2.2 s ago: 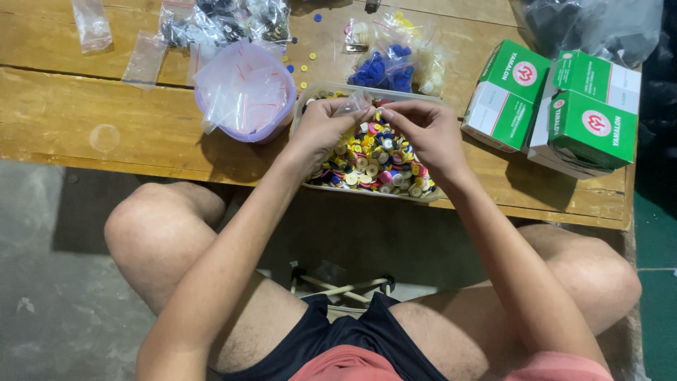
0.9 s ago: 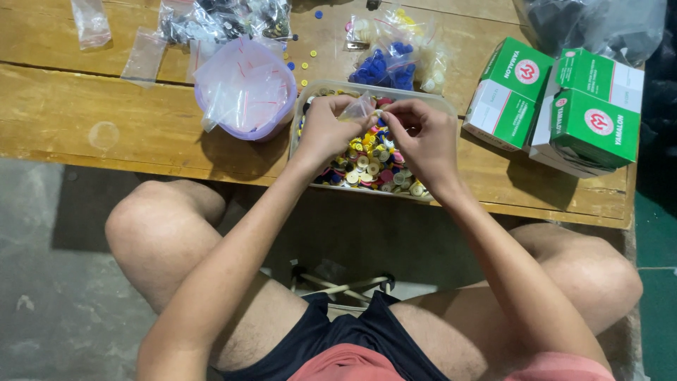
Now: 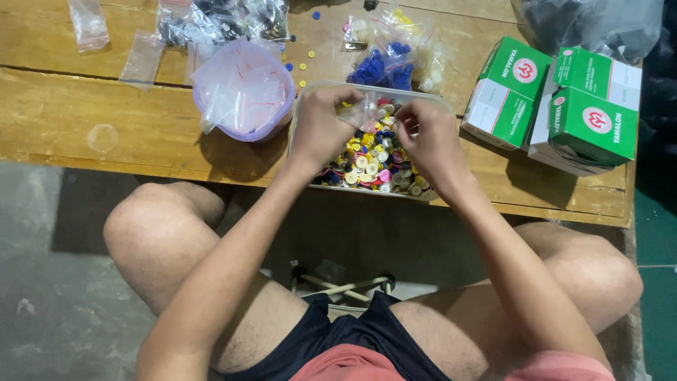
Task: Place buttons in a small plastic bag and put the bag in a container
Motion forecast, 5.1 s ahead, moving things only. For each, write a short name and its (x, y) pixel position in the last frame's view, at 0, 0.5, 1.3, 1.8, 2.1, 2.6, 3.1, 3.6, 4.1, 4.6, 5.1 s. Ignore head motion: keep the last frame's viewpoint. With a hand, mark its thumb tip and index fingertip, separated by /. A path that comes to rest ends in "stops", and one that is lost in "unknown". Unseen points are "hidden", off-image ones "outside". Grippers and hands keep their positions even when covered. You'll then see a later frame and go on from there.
small clear zip bag of yellow buttons: (359, 112) (357, 114) (356, 117) (357, 119) (356, 120) (354, 110) (362, 116) (355, 109) (363, 126) (345, 102) (342, 100)
left hand: (364, 110)/(374, 103) (366, 117)/(365, 111) (368, 123)/(366, 115) (369, 125)/(366, 117) (368, 126)/(366, 119) (370, 116)/(367, 106) (361, 113)/(376, 103) (383, 125)/(375, 104) (376, 136)/(374, 124) (370, 100)/(361, 96) (378, 91)/(365, 88)
right hand: (399, 124)/(396, 115) (382, 147)/(380, 137) (379, 141)/(376, 137) (378, 145)/(372, 141) (380, 146)/(377, 147) (378, 122)/(375, 118) (381, 125)/(377, 115) (404, 121)/(387, 96) (387, 121)/(366, 111) (380, 135)/(371, 126) (375, 126)/(374, 123)

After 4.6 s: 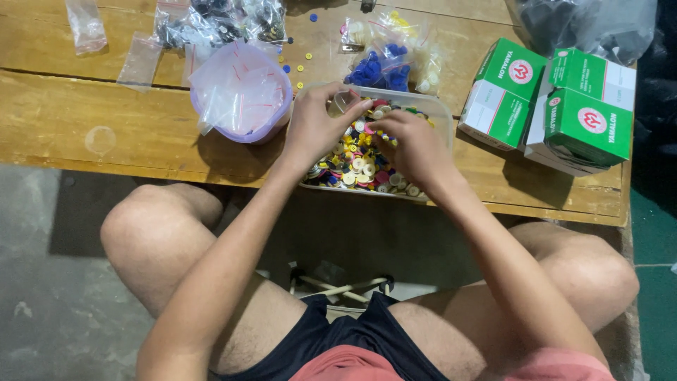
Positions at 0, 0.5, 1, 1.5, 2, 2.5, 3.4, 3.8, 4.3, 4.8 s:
small clear zip bag of yellow buttons: (343, 104) (339, 102) (348, 106) (347, 108) (361, 126) (350, 109) (352, 101) stops
left hand: (367, 101)/(359, 98) (375, 93)/(362, 89) (374, 108)/(366, 113) (371, 98)/(364, 108) (384, 139)/(373, 131) (369, 99)/(354, 73) (383, 130)/(387, 125) (375, 117)/(375, 115) (371, 131)/(386, 129) (375, 118)/(385, 136)
right hand: (378, 136)/(368, 127) (373, 127)/(372, 124) (392, 128)/(385, 122) (388, 130)/(390, 128) (406, 120)/(389, 106) (393, 155)/(397, 150) (392, 133)/(387, 119) (410, 126)/(403, 107) (407, 136)/(399, 130) (384, 145)/(371, 128)

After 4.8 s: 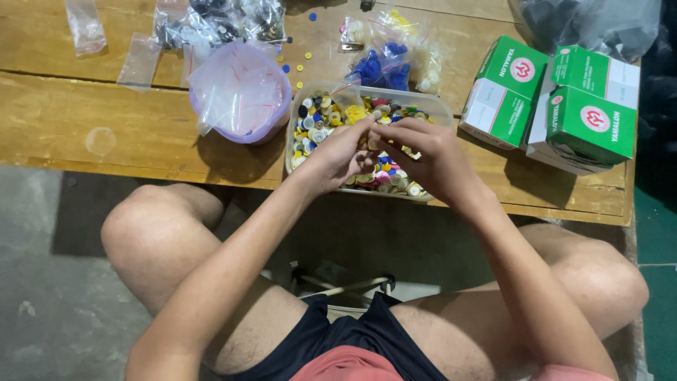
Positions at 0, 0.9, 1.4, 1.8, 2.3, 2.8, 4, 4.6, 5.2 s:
handful of yellow buttons: hidden (366, 125) (364, 135) (367, 142) (360, 136) (352, 133) hidden hidden hidden
left hand: (373, 117)/(384, 136) (363, 121)/(384, 97) (369, 110)/(384, 102) (369, 116)/(399, 115) (358, 93)/(397, 108) (337, 87)/(385, 98) (343, 155)/(338, 146) (349, 157)/(346, 148) (349, 150)/(343, 144)
right hand: (381, 145)/(368, 128) (416, 172)/(420, 170) (415, 127)/(417, 116) (383, 133)/(386, 126) (398, 112)/(395, 112) (368, 150)/(363, 131) (381, 128)/(392, 142) (414, 129)/(386, 88) (456, 85)/(435, 106)

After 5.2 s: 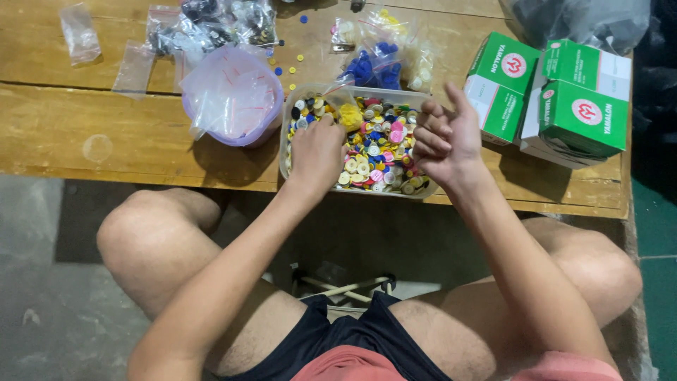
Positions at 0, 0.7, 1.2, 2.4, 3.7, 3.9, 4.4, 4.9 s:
left hand: (345, 151)/(339, 144) (355, 147)/(353, 145) (387, 134)/(391, 114) (355, 150)/(355, 147) (357, 132)/(357, 131) (359, 138)/(359, 143) (370, 141)/(365, 138) (374, 152)/(375, 147)
right hand: (449, 83)/(428, 104) (381, 127)/(370, 140) (391, 119)/(395, 132) (377, 162)/(372, 150) (426, 95)/(429, 119) (394, 117)/(389, 138) (388, 164)/(386, 154) (386, 154)/(381, 149)

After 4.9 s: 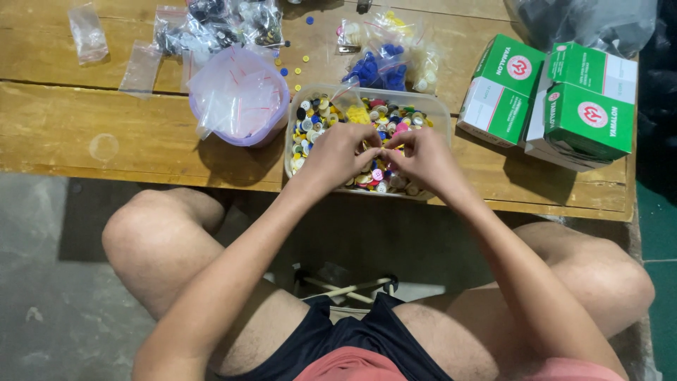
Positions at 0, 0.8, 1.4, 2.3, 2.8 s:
handful of yellow buttons: hidden hidden (405, 143) (418, 145) (421, 148)
left hand: (377, 152)/(378, 147) (379, 129)/(383, 131) (395, 144)/(398, 120) (423, 163)/(417, 114) (428, 175)/(426, 129)
right hand: (389, 154)/(384, 150) (395, 131)/(381, 130) (420, 109)/(384, 107) (437, 105)/(397, 92) (437, 106)/(395, 92)

